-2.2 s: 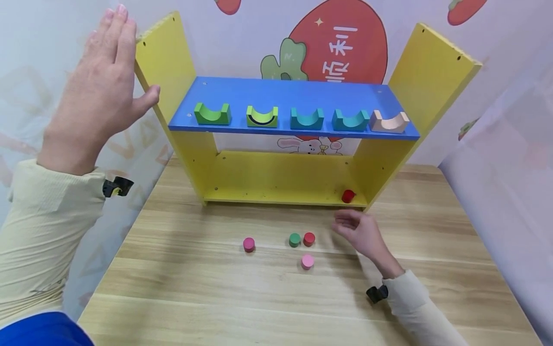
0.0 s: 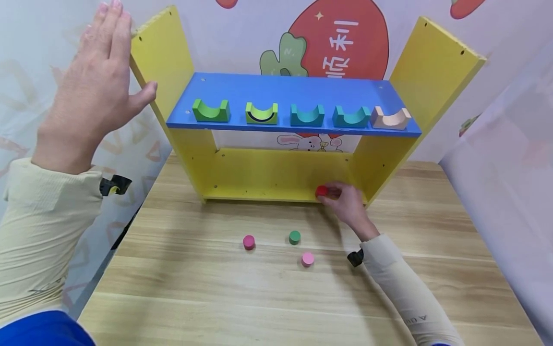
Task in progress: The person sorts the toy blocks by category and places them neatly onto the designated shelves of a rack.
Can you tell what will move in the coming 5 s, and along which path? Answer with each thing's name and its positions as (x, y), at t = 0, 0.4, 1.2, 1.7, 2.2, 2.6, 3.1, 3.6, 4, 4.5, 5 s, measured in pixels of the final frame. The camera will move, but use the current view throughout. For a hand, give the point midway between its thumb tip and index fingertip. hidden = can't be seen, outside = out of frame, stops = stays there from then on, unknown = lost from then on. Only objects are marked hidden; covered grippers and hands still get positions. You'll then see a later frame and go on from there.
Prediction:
light pink cylinder block: (308, 259) (308, 259) (308, 259) (308, 259) (308, 258) (307, 252) (302, 213) (297, 195) stops
right hand: (321, 194) (319, 194) (324, 205) (313, 251) (307, 261) (307, 255) (301, 218) (295, 198) stops

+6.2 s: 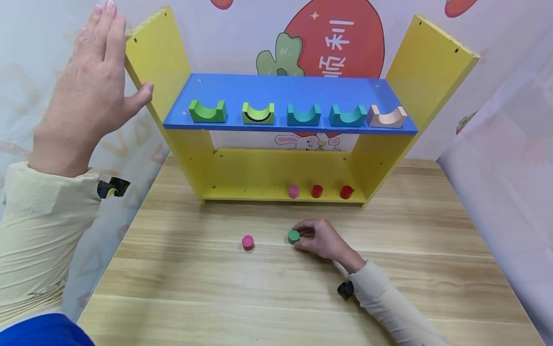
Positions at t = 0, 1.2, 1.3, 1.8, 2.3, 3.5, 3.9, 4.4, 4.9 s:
green cylinder block: (294, 236) (272, 202) (269, 200) (266, 191) stops
magenta cylinder block: (248, 242) (248, 242) (248, 242) (248, 242) (248, 242) (248, 242) (248, 243) (246, 240) (239, 213)
right hand: (293, 241) (271, 206) (268, 203) (264, 194) (262, 193) (258, 236) (247, 246) (243, 244) (235, 218)

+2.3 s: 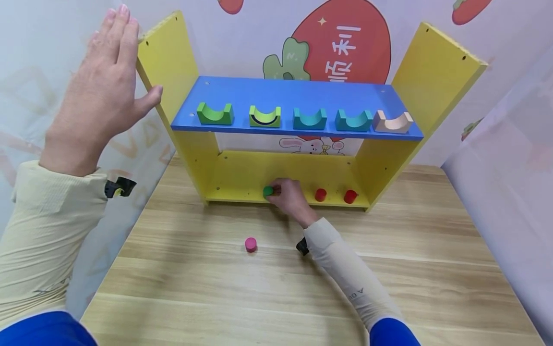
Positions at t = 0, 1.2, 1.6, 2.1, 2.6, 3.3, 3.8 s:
magenta cylinder block: (251, 245) (251, 245) (251, 244) (249, 242) (243, 215) (240, 192) (240, 191)
right hand: (266, 195) (261, 238) (251, 247) (247, 246) (239, 219) (236, 195) (237, 194)

